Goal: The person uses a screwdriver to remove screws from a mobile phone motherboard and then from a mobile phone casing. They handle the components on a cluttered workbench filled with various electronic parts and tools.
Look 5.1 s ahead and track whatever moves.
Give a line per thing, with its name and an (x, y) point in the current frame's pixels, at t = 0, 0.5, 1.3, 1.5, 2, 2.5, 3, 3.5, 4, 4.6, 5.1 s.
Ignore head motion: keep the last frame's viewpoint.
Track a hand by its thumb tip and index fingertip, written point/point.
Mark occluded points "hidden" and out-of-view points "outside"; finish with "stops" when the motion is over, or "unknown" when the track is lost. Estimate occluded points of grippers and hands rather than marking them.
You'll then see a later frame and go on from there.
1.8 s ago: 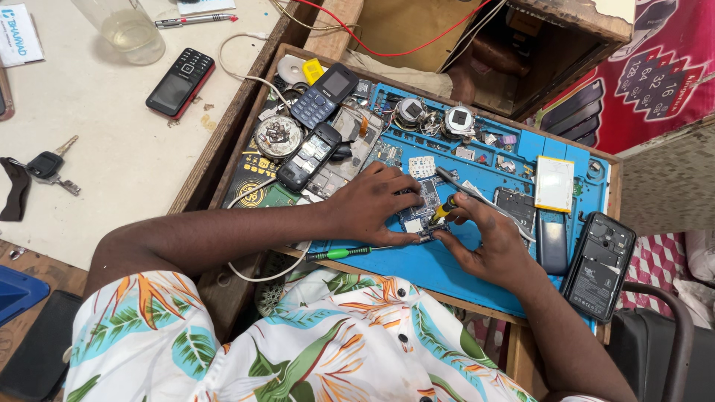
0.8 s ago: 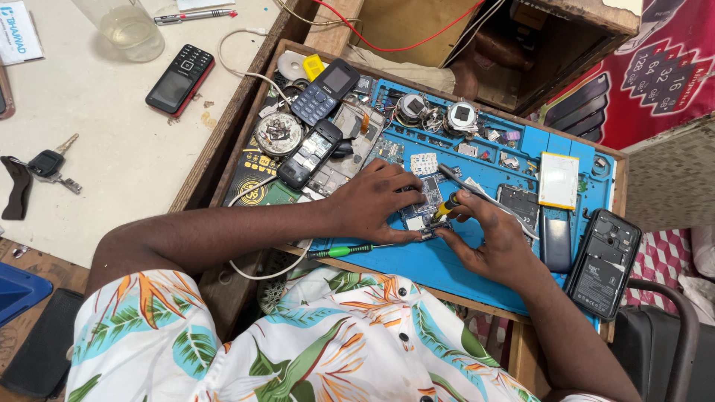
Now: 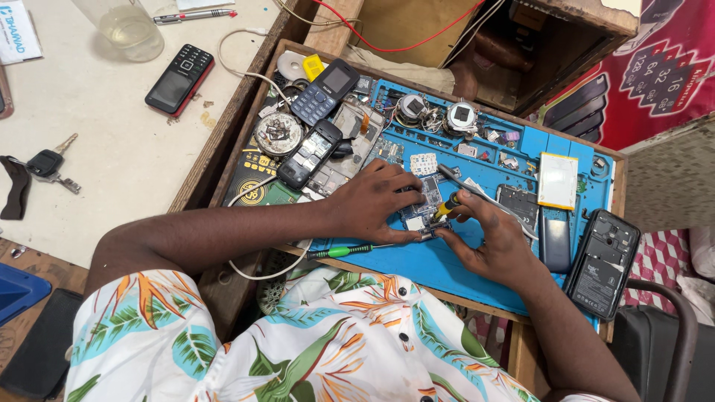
yellow and black screwdriver: (446, 207) (445, 207) (447, 207) (446, 206) (446, 206) (447, 206) (448, 205) (461, 202) (462, 211) stops
right hand: (440, 236)/(460, 193) (440, 236)/(461, 193) (440, 236)/(462, 193) (439, 236)/(461, 193) (441, 235)/(461, 194) (440, 236)/(462, 193) (442, 232)/(464, 190) (465, 209)/(486, 189) (454, 226)/(484, 203) (451, 217)/(479, 198) (450, 219)/(475, 202)

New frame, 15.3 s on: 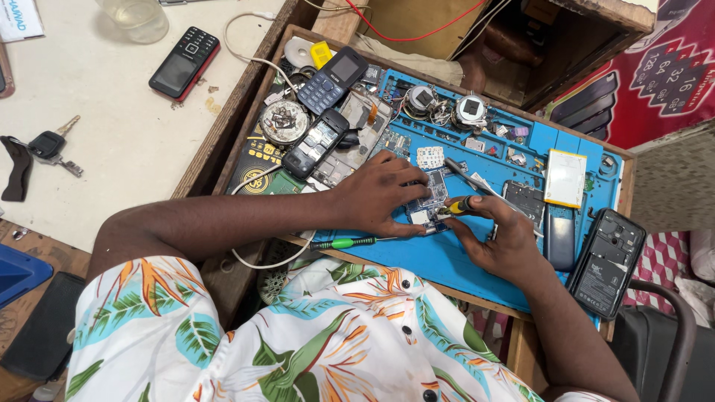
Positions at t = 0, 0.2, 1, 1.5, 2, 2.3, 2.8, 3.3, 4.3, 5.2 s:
yellow and black screwdriver: (458, 207) (458, 206) (458, 206) (459, 208) (467, 212) (466, 210) (463, 213) (458, 212) (495, 205) (496, 205)
blue phone motherboard: (428, 203) (428, 203) (429, 203) (430, 203) (441, 203) (436, 204) (429, 205) (429, 205) (441, 198) (441, 198)
small black phone with open back: (316, 143) (316, 143) (316, 143) (316, 143) (316, 143) (316, 143) (316, 143) (316, 143) (316, 143) (385, 172)
left hand: (420, 234)/(424, 196) (420, 234)/(423, 195) (420, 235)/(424, 195) (420, 234)/(425, 196) (422, 234)/(426, 195) (421, 236)/(427, 187) (420, 236)/(426, 185) (421, 236)/(424, 186) (421, 227)/(434, 165) (390, 197)/(412, 153)
right hand: (449, 225)/(476, 199) (450, 225)/(476, 198) (450, 224)/(475, 197) (455, 220)/(477, 199) (454, 220)/(486, 207) (454, 218)/(486, 209) (451, 221)/(487, 208) (444, 218)/(482, 206) (476, 212)/(519, 200) (479, 214)/(512, 196)

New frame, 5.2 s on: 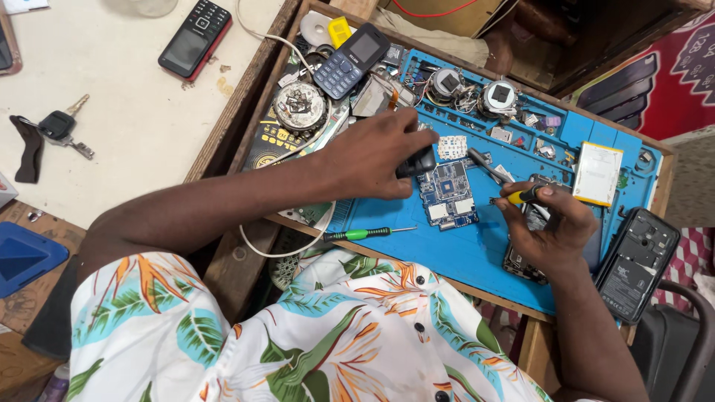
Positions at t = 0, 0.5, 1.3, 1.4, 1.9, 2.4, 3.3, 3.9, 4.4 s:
yellow and black screwdriver: (520, 197) (518, 199) (535, 201) (549, 194) (547, 186) (537, 195) (524, 201) (483, 204) (507, 210)
blue phone motherboard: (447, 195) (447, 195) (447, 195) (447, 195) (447, 195) (447, 195) (447, 195) (456, 193) (462, 195)
dark blue keypad phone: (351, 60) (363, 53) (431, 138) (450, 182) (444, 196) (438, 195) (433, 171) (424, 159) (420, 156)
small black phone with open back: (402, 162) (363, 144) stops
left hand: (406, 185)/(431, 139) (377, 127)/(370, 77) (413, 156)/(417, 153) (425, 188)/(439, 186) (426, 226)/(443, 207) (434, 226)/(454, 182) (436, 200)/(448, 149) (425, 187)/(446, 129) (423, 185)/(443, 124)
right hand: (500, 205)/(538, 188) (499, 204)/(537, 190) (514, 207)/(562, 191) (526, 198)/(592, 190) (521, 193)/(585, 182) (518, 207)/(577, 189) (501, 207)/(563, 204) (464, 207)/(506, 200) (486, 215)/(530, 213)

